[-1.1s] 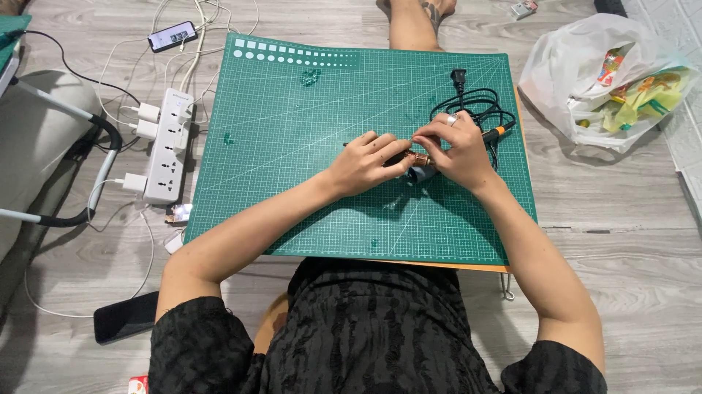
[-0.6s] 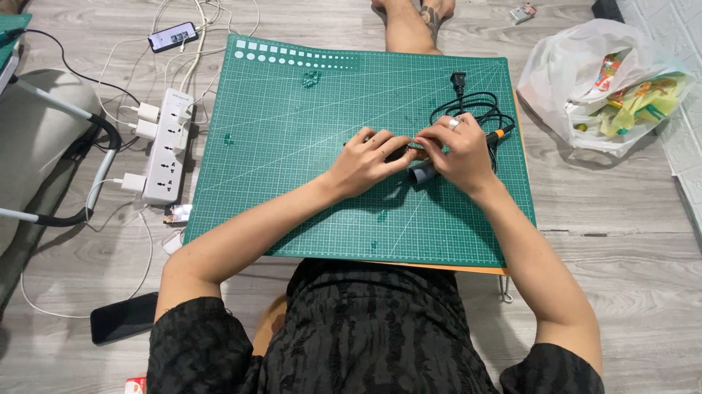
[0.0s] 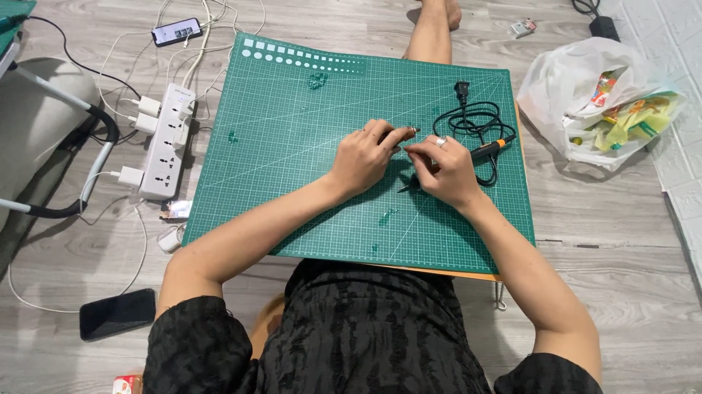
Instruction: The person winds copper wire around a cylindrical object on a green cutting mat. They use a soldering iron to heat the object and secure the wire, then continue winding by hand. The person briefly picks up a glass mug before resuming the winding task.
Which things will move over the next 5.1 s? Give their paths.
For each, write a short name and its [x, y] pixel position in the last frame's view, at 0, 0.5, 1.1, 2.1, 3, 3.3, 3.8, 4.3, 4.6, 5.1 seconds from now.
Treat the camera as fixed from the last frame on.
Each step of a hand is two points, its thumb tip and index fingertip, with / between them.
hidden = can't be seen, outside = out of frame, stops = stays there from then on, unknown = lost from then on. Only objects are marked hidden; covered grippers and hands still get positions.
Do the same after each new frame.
dark cylindrical object wound with copper wire: [401, 136] [400, 130] [404, 139] [404, 154] [403, 150] [408, 156] [408, 159] [403, 153] [398, 150] [404, 148]
left hand: [400, 141]/[405, 129] [397, 139]/[400, 125] [399, 149]/[404, 129] [403, 164]/[407, 143] [403, 159]/[400, 135] [406, 164]/[411, 139] [402, 165]/[408, 144] [402, 160]/[406, 138] [399, 155]/[402, 136] [405, 157]/[407, 136]
right hand: [409, 151]/[407, 152] [411, 148]/[404, 147] [419, 146]/[414, 146] [413, 144]/[415, 144] [417, 143]/[411, 146] [423, 137]/[419, 137] [420, 139]/[421, 141] [413, 145]/[417, 148] [410, 147]/[414, 150] [412, 153]/[411, 157]

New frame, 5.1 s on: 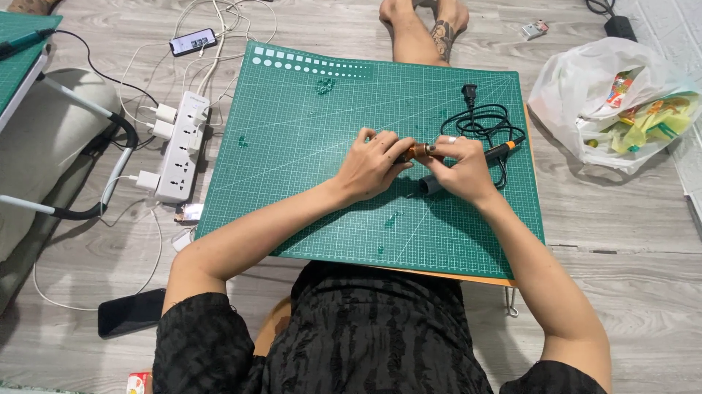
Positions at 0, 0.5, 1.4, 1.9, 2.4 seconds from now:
right hand: [420, 157]/[419, 161] [428, 150]/[426, 147] [416, 153]/[417, 154] [427, 155]/[421, 158] [430, 153]/[425, 147]

